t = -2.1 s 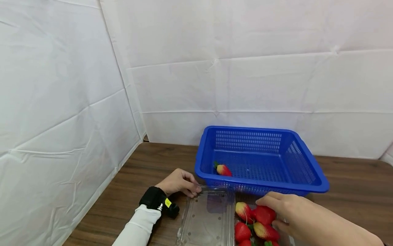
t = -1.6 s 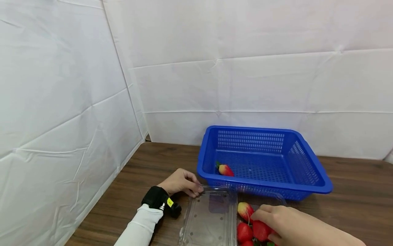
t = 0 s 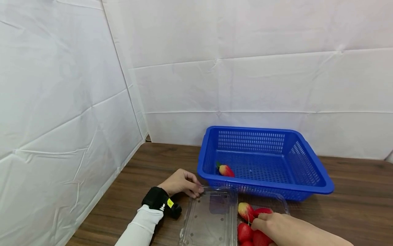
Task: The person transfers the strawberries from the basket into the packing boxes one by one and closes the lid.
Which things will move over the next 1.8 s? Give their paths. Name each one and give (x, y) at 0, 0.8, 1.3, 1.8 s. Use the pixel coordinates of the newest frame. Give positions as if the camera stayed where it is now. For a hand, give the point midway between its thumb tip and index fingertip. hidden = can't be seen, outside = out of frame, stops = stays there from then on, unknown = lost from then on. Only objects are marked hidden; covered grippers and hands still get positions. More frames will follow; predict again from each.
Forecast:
right hand: (256, 239) (257, 197) (254, 177) (250, 173)

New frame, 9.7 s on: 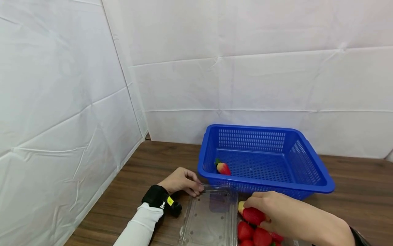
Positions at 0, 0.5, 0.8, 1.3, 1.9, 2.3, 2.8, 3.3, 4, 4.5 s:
right hand: (250, 217) (251, 221) (252, 221) (254, 221) (253, 220) (247, 214) (240, 200) (238, 179) (234, 170) (231, 169)

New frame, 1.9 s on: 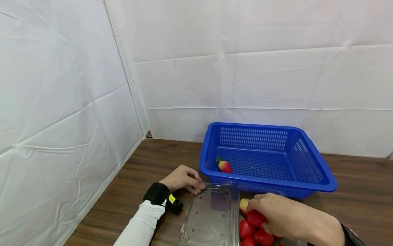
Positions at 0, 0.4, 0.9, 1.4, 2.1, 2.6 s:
right hand: (254, 219) (249, 213) (242, 199) (240, 177) (236, 168) (232, 168)

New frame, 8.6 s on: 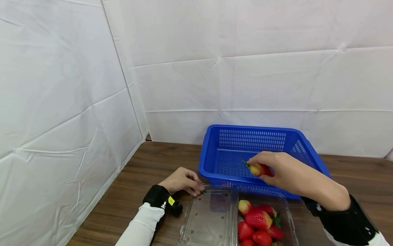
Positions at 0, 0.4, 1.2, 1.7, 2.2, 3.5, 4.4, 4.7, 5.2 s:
red and yellow strawberry with green leaves: hidden (265, 178) (266, 186) (261, 192) (258, 198) stops

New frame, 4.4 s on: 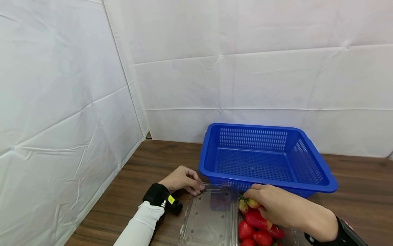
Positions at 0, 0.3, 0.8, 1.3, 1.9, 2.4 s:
right hand: (251, 203) (252, 202) (247, 203) (242, 196) (240, 186) (236, 174)

